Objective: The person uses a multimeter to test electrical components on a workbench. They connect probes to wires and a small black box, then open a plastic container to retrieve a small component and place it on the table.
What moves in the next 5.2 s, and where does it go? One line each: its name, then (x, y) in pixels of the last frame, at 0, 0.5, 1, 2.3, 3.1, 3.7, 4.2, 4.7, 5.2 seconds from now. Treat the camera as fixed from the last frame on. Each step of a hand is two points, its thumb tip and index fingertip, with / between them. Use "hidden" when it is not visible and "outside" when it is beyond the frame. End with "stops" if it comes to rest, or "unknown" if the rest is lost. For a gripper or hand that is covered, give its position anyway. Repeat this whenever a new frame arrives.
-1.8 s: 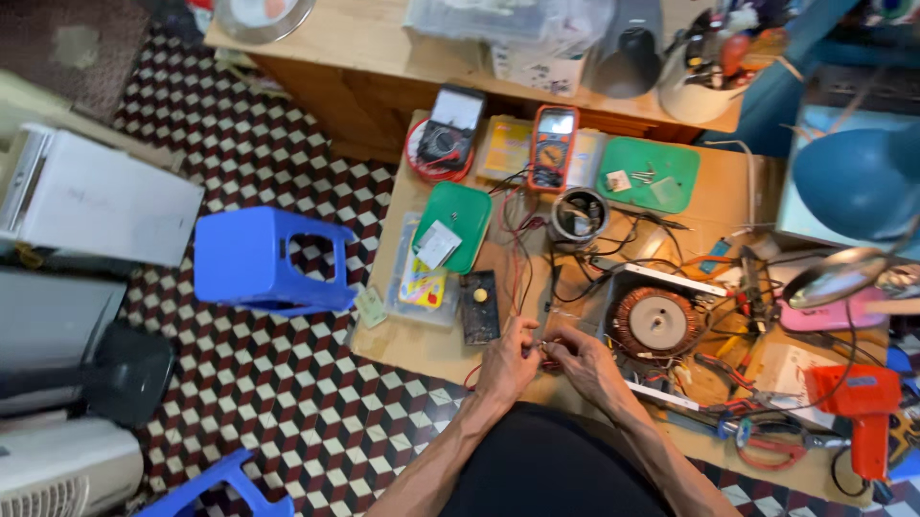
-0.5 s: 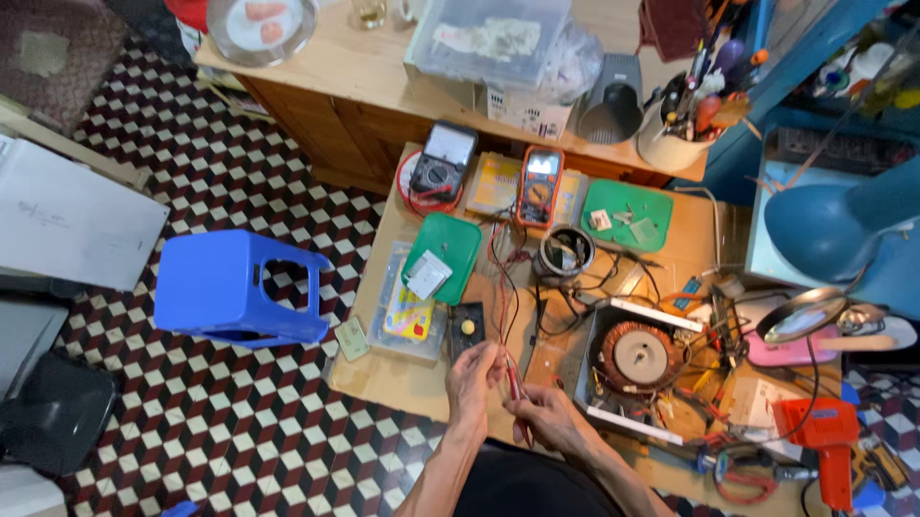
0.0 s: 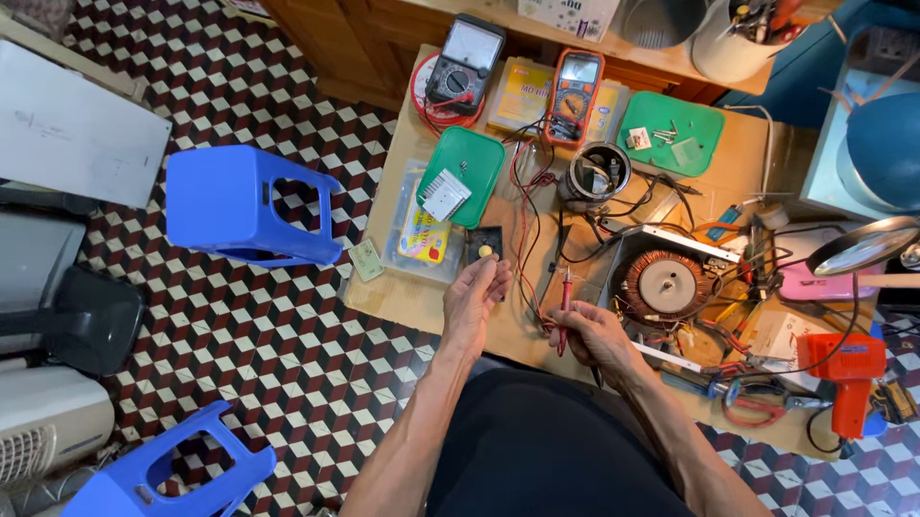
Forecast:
red multimeter probe: (565, 309) (564, 307) (576, 321) (551, 317) (563, 321) (563, 317) (542, 315) stops
black multimeter probe: (594, 368) (595, 370) (603, 386) hidden (595, 382) hidden hidden hidden hidden
left hand: (487, 267)/(494, 261) (491, 263)/(504, 257) (544, 281)/(543, 279) (479, 283)/(475, 280) (492, 270)/(490, 267) (472, 260)/(466, 260) (511, 281)/(511, 275) (520, 278)/(520, 275) (524, 283)/(519, 271)
right hand: (561, 313)/(558, 325) (558, 309)/(558, 322) (570, 328)/(568, 341) (544, 325)/(543, 339) (556, 327)/(551, 340) (557, 325)/(552, 337) (535, 324)/(532, 337) (531, 324)/(526, 337) (532, 322)/(525, 336)

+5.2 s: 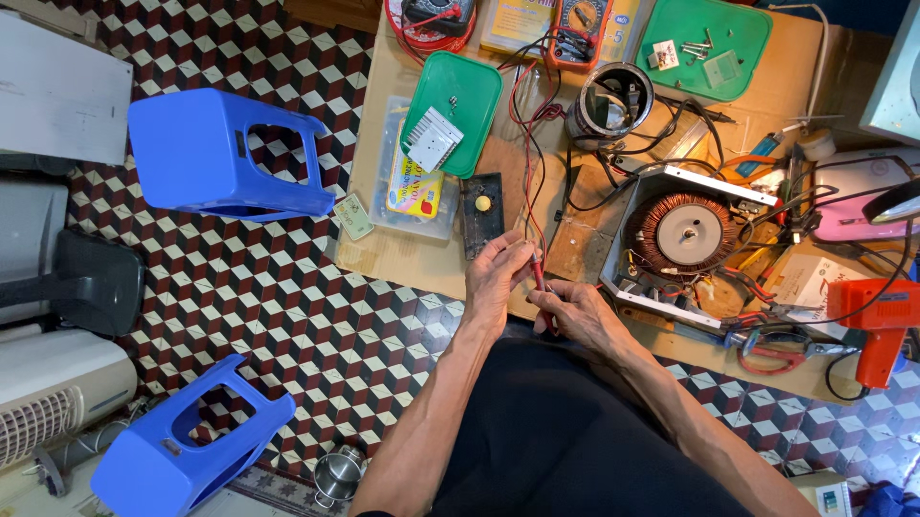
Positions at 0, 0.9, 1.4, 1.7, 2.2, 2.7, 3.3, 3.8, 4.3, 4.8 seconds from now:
red multimeter probe: (539, 280) (525, 296) (534, 274) (534, 279) (533, 288) (532, 298) (528, 302) (521, 324) (516, 335) (504, 323)
black multimeter probe: hidden (566, 283) (563, 289) (559, 284) (564, 286) (566, 288) (568, 289) (565, 306) (558, 313) (555, 310)
left hand: (524, 248)/(519, 234) (542, 255)/(534, 228) (542, 261)/(534, 232) (539, 257)/(533, 229) (541, 261)/(537, 229) (547, 267)/(541, 232) (550, 264)/(546, 234) (545, 286)/(543, 259) (535, 296)/(531, 274) (530, 294)/(528, 274)
right hand: (534, 291)/(528, 304) (556, 257)/(545, 249) (553, 263)/(545, 260) (550, 259)/(541, 255) (556, 260)/(544, 257) (564, 265)/(549, 263) (566, 265)/(551, 262) (562, 284)/(549, 282) (548, 291)/(538, 292) (543, 288)/(535, 290)

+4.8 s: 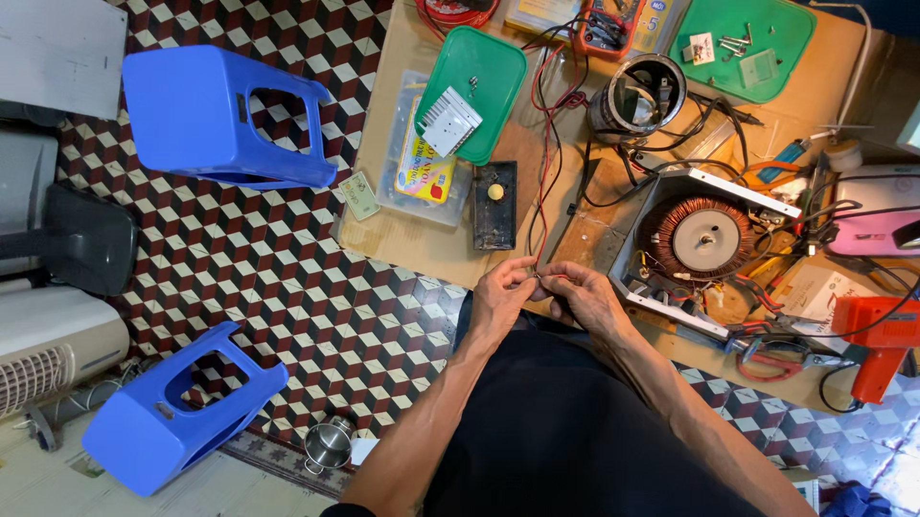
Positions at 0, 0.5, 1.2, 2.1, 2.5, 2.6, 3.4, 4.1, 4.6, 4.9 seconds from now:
red multimeter probe: (507, 309) (495, 295) (515, 221) (518, 217) hidden hidden hidden hidden hidden hidden
black multimeter probe: (561, 300) (615, 172) (640, 17) (606, 155) (587, 231) (589, 242) (598, 274) (591, 281) (585, 290) (606, 298)
left hand: (536, 281)/(534, 261) (511, 249)/(511, 243) (535, 177)/(536, 178) (536, 177)/(539, 174) (549, 211)/(543, 190) (553, 219)/(544, 192) (564, 249)/(559, 211) (559, 264)/(558, 227) (558, 276)/(559, 239) (580, 284)/(581, 246)
right hand: (550, 277)/(541, 278) (609, 127)/(597, 141) (619, 22)/(638, 15) outside/(631, 27) (580, 199)/(570, 195) (580, 213)/(569, 206) (593, 244)/(580, 233) (582, 259)/(567, 251) (582, 267)/(564, 260) (602, 275)/(583, 266)

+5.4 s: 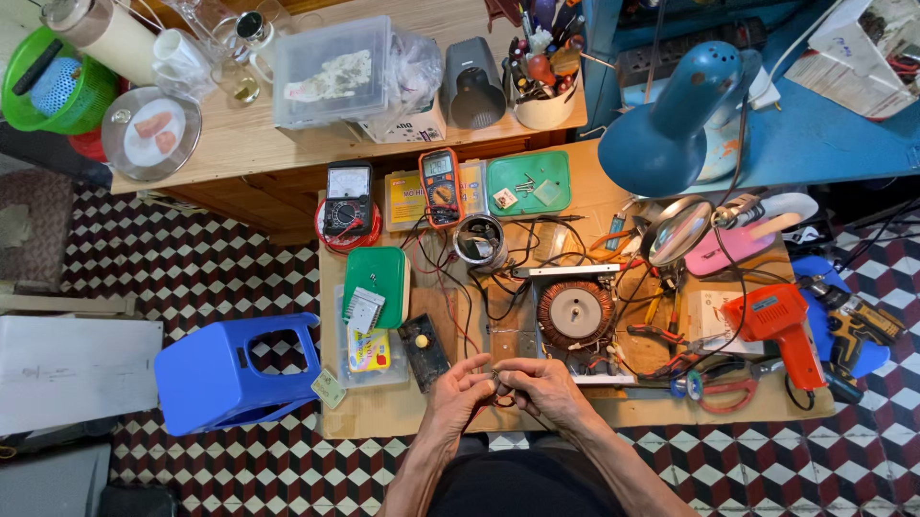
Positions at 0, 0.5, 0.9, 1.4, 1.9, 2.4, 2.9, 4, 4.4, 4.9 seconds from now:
red multimeter probe: hidden (467, 417) (403, 420) (414, 394) (394, 408) (403, 391) (403, 391) (394, 404) (367, 409) (373, 414)
black multimeter probe: (519, 393) (512, 410) (506, 426) (496, 418) (489, 435) (483, 425) (492, 420) (492, 420) (502, 390) (511, 369)
small black box with yellow knob: (425, 352) (425, 352) (425, 352) (425, 352) (426, 361) (422, 359) (418, 358) (401, 360) stops
left hand: (492, 385)/(488, 357) (473, 404)/(472, 386) (400, 389)/(410, 391) (421, 391)/(422, 384) (444, 386)/(438, 378) (439, 378)/(441, 381) (446, 380)/(442, 381) (417, 366)/(415, 368) (391, 390)/(398, 378) (398, 397)/(404, 388)
right hand: (509, 374)/(497, 371) (500, 389)/(493, 383) (502, 401)/(502, 391) (493, 393)/(496, 384) (487, 412)/(489, 402) (479, 402)/(482, 393) (488, 399)/(488, 390) (492, 397)/(492, 388) (503, 366)/(505, 359) (512, 346)/(512, 341)

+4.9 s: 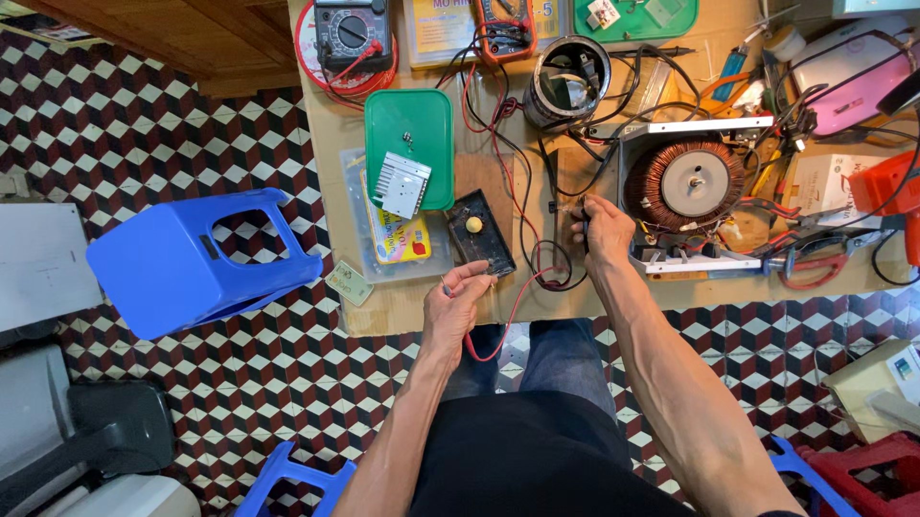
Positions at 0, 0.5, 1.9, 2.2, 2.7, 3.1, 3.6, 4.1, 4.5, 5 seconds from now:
red multimeter probe: (453, 302) (473, 289) hidden (567, 275) (571, 277) (557, 280) (548, 272) (551, 271) (554, 272) (558, 274)
black multimeter probe: (585, 230) hidden (630, 237) (631, 213) (628, 211) (617, 230) (595, 240) stops
tiny electronic component with wire leads: hidden hidden hidden (578, 216) (579, 217) (556, 219) (557, 221) stops
left hand: (486, 280)/(484, 267) (506, 274)/(502, 262) (560, 257)/(565, 244) (570, 241)/(578, 237) (575, 235)/(575, 219) (554, 236)/(552, 224) (548, 236)/(550, 229) (549, 238)/(551, 229) (551, 234)/(551, 224) (554, 242)/(556, 233)
right hand: (588, 203)/(584, 197) (561, 257)/(555, 263) (601, 233)/(593, 240) (602, 207)/(592, 216) (596, 207)/(591, 217) (614, 186)/(585, 197) (589, 217)/(567, 209) (587, 219)/(567, 213) (590, 221)/(568, 211) (592, 227)/(569, 218)

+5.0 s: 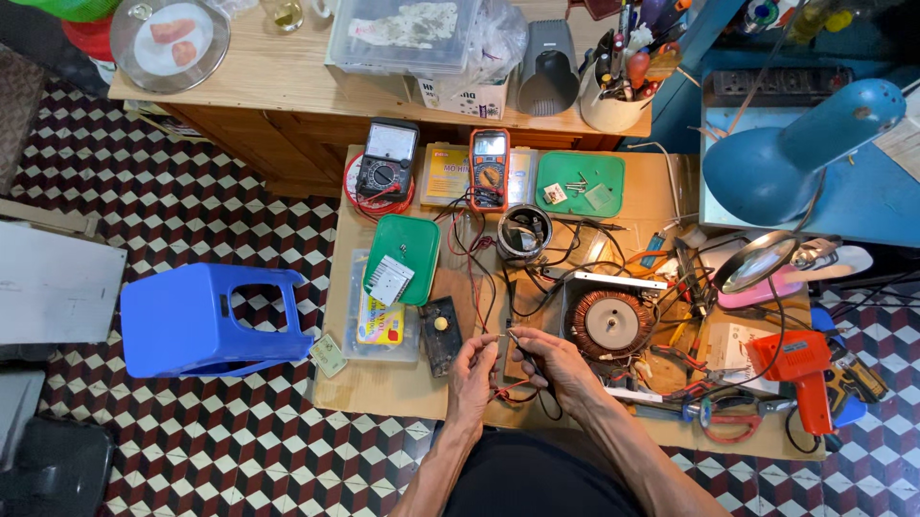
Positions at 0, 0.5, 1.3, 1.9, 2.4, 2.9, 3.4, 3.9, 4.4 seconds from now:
red multimeter probe: (492, 373) (496, 375) (501, 374) (506, 372) (490, 359) (438, 318) (444, 298) (447, 293) (465, 310)
black multimeter probe: (528, 358) (532, 360) (537, 359) (541, 357) (527, 338) (504, 186) (503, 190) (504, 180) (498, 292)
tiny electronic component with wire leads: (503, 335) (508, 337) (513, 337) (516, 335) (498, 314) (441, 272) (449, 262) (454, 257) (475, 270)
left hand: (492, 344)/(497, 340) (497, 347)/(502, 343) (503, 347)/(506, 341) (509, 344)/(512, 340) (489, 325)/(493, 322) (433, 283)/(439, 280) (441, 271)/(448, 270) (446, 265)/(454, 265) (467, 281)/(473, 278)
right hand: (525, 341)/(512, 332) (532, 344)/(518, 333) (536, 343)/(523, 333) (542, 344)/(527, 333) (528, 315)/(513, 315) (493, 186)/(502, 188) (499, 197)/(505, 192) (495, 181)/(506, 178) (492, 268)/(485, 265)

